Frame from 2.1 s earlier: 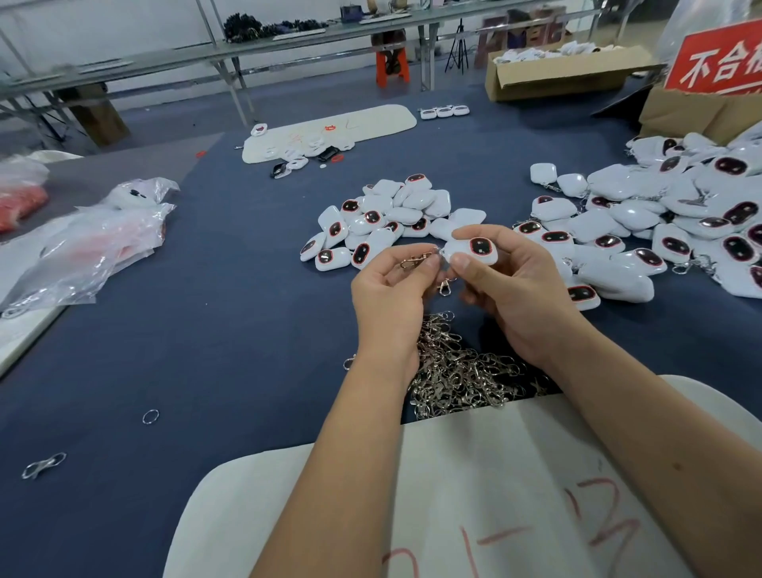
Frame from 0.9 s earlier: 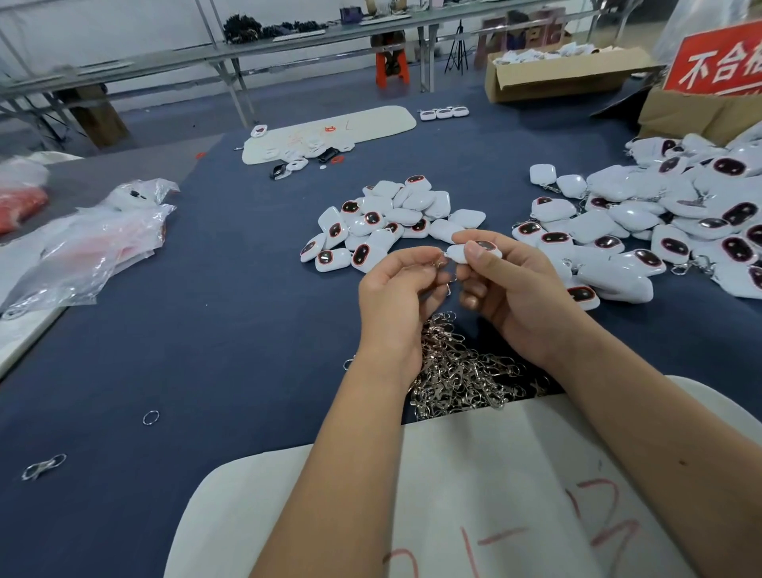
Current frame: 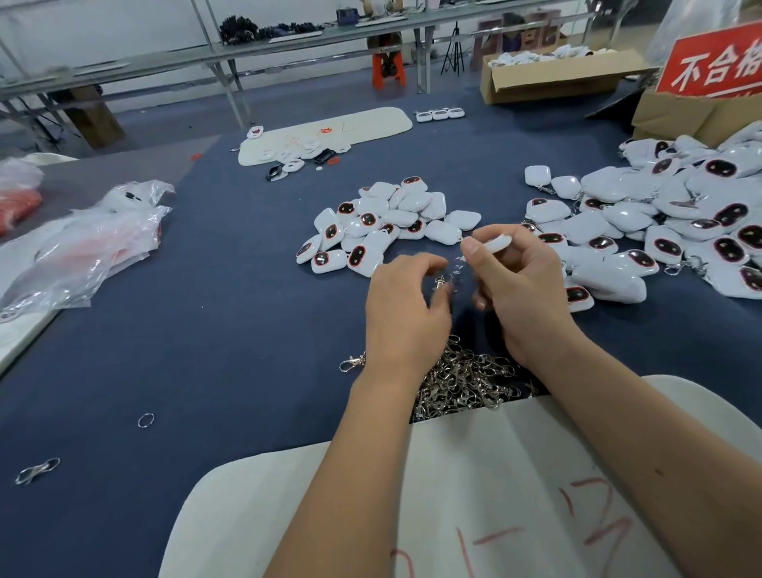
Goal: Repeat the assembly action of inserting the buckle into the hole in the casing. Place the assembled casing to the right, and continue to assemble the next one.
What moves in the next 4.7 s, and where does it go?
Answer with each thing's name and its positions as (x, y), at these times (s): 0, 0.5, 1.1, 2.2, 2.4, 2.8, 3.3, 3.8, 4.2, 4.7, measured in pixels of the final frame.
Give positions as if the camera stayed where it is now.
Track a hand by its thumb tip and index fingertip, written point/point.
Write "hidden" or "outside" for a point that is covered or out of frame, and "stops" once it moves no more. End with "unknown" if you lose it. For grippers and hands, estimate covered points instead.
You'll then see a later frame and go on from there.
white remote casing with dark red button panel: (489, 245) (568, 233) stops
white remote casing with dark red button panel: (366, 254) (366, 252) (439, 282) (482, 279) (486, 274) stops
metal keychain buckle with ring: (440, 288) (440, 288) hidden (434, 271) (440, 270) (445, 281) (445, 277) (445, 279) stops
left hand: (444, 283)/(450, 265) (384, 289)/(384, 255) (404, 296)/(422, 282) (424, 275)/(427, 269) (429, 279)/(440, 275) (436, 272)/(441, 276) (434, 267)/(443, 270) (433, 266)/(444, 271) (431, 270)/(442, 275) (432, 273)/(439, 277)
right hand: (467, 240)/(473, 241) (483, 256)/(499, 225) (440, 295)/(421, 260) (441, 275)/(437, 275) (451, 266)/(447, 272) (451, 262)/(446, 271) (453, 261)/(445, 273) (452, 263)/(446, 273) stops

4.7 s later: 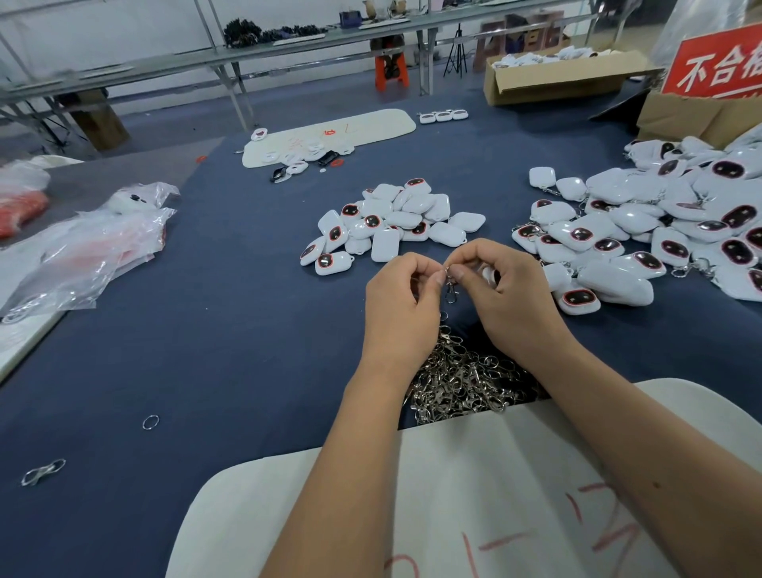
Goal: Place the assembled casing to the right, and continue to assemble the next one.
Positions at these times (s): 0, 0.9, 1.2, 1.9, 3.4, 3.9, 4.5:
metal keychain buckle with ring: (451, 286) (441, 272) (443, 267) (452, 274) (447, 285) (450, 285) (449, 276)
left hand: (436, 275)/(444, 279) (428, 264)/(438, 265) (432, 264)/(441, 267) (438, 263)/(445, 267) (426, 272)/(436, 280) (428, 271)/(438, 284) (422, 270)/(434, 280)

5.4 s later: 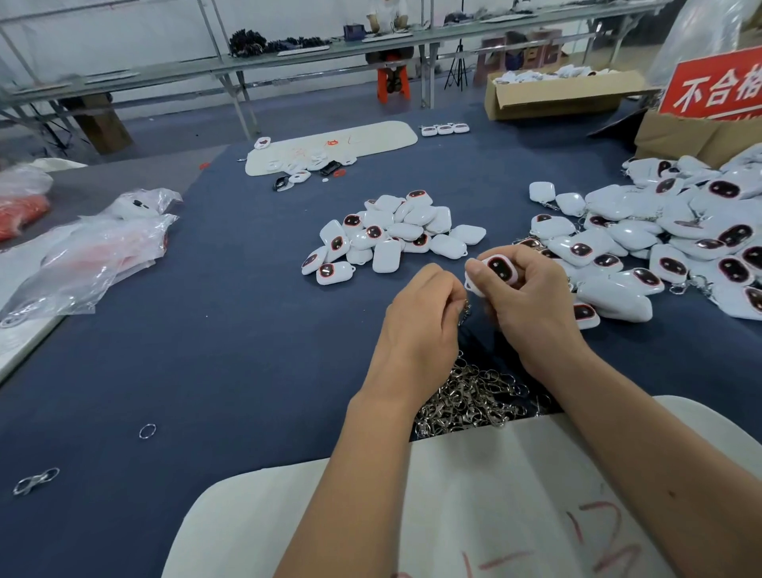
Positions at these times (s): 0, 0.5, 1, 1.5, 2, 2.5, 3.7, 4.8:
white remote casing with dark red button panel: (493, 273) (490, 279) (493, 276) (479, 270) (474, 271) (473, 264) (465, 269) (464, 264)
metal keychain buckle with ring: (464, 312) (466, 312) (462, 305) (457, 290) (447, 309) (441, 287) (432, 280) (432, 269)
left hand: (446, 298)/(456, 311) (445, 299)/(454, 313) (446, 293)/(457, 304) (448, 281)/(451, 276) (432, 296)/(447, 299) (438, 278)/(434, 271) (421, 277)/(432, 277) (425, 277)/(433, 278)
right hand: (469, 261)/(476, 268) (476, 265)/(478, 275) (478, 257)/(483, 274) (476, 275)/(466, 259) (453, 273)/(460, 276) (470, 260)/(461, 258) (455, 275)/(454, 257) (459, 271)/(451, 251)

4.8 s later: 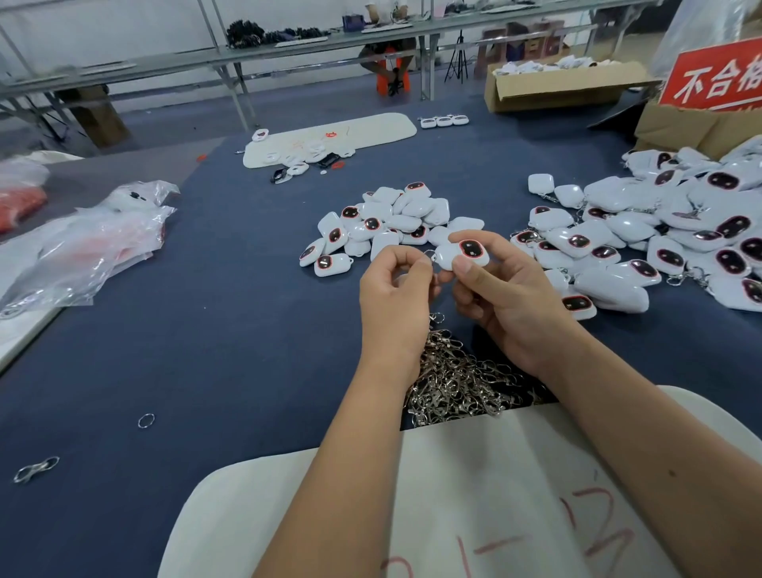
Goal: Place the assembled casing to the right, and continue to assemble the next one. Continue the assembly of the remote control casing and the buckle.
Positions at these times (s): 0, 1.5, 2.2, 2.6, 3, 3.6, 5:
white remote casing with dark red button panel: (461, 254) (625, 266) stops
white remote casing with dark red button panel: (333, 265) (478, 284) (482, 290) (480, 302) stops
metal keychain buckle with ring: hidden hidden (435, 302) (446, 291) (455, 293) (457, 289) (451, 287)
left hand: (423, 268)/(430, 269) (443, 311)/(432, 306) (429, 281)/(429, 287) (436, 276)/(441, 283) (443, 288)/(452, 274) (445, 285)/(447, 288) (434, 274)/(445, 277)
right hand: (456, 262)/(448, 242) (463, 285)/(455, 246) (443, 282)/(440, 288) (450, 276)/(447, 289) (457, 267)/(455, 295) (460, 258)/(449, 294) (451, 274)/(449, 280)

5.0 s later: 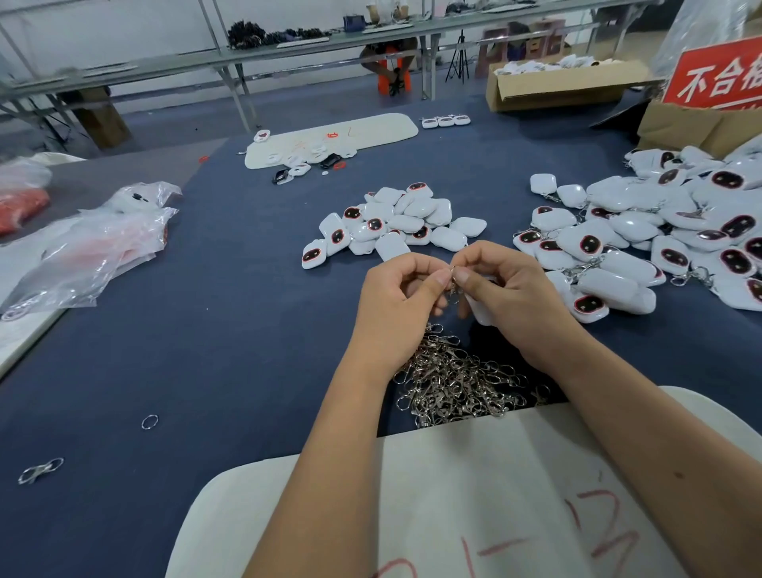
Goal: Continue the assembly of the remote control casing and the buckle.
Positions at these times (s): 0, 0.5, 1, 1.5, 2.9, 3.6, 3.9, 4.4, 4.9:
white remote casing with dark red button panel: (481, 305) (482, 298) (493, 282) (496, 280) (488, 296) (486, 295) (486, 280) (486, 263) (481, 271)
metal keychain buckle with ring: (454, 287) (443, 291) (450, 285) (452, 277) (458, 284) (445, 276) (443, 275) (458, 303) (458, 304)
left hand: (437, 275)/(448, 278) (430, 279)/(442, 287) (431, 269)/(441, 277) (436, 268)/(442, 275) (439, 263)/(448, 272) (429, 263)/(438, 268) (425, 271)/(439, 277) (436, 291)/(454, 304) (441, 292)/(453, 305)
right hand: (454, 274)/(452, 281) (447, 281)/(445, 288) (458, 270)/(455, 275) (461, 263)/(458, 272) (457, 265)/(456, 273) (448, 270)/(446, 281) (456, 277)/(450, 270) (469, 258)/(476, 245) (464, 261)/(470, 259)

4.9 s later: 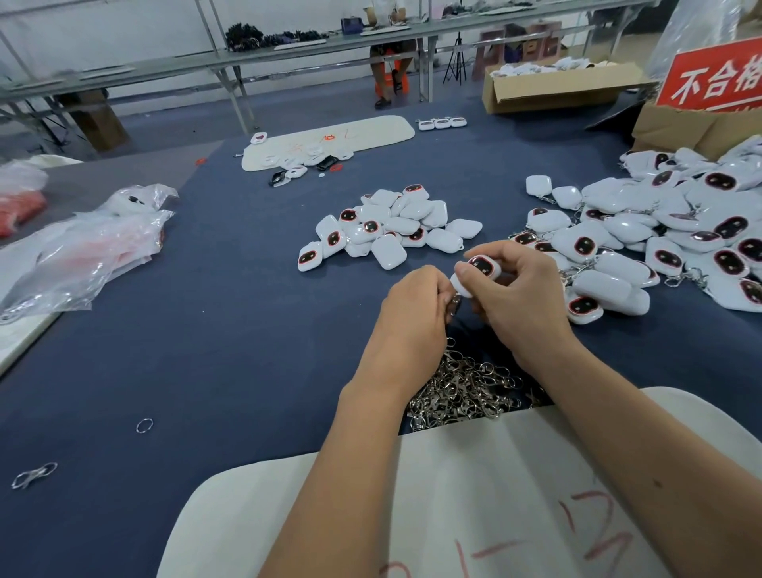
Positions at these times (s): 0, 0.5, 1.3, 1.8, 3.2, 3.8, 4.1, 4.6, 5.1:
white remote casing with dark red button panel: (476, 273) (481, 278) (484, 276) (480, 271) (466, 260) (467, 254) (465, 255) stops
metal keychain buckle with ring: (454, 306) (453, 304) (453, 303) (459, 293) (433, 266) (437, 263) (435, 264) (434, 272) (432, 270)
left hand: (436, 294)/(449, 307) (428, 298)/(444, 309) (438, 293)/(450, 296) (446, 284)/(445, 273) (428, 272)/(428, 268) (433, 269)/(434, 266) (431, 271)/(431, 267) stops
right hand: (459, 263)/(465, 261) (464, 266)/(480, 273) (469, 263)/(491, 273) (469, 255)/(478, 262) (462, 256)/(454, 246) stops

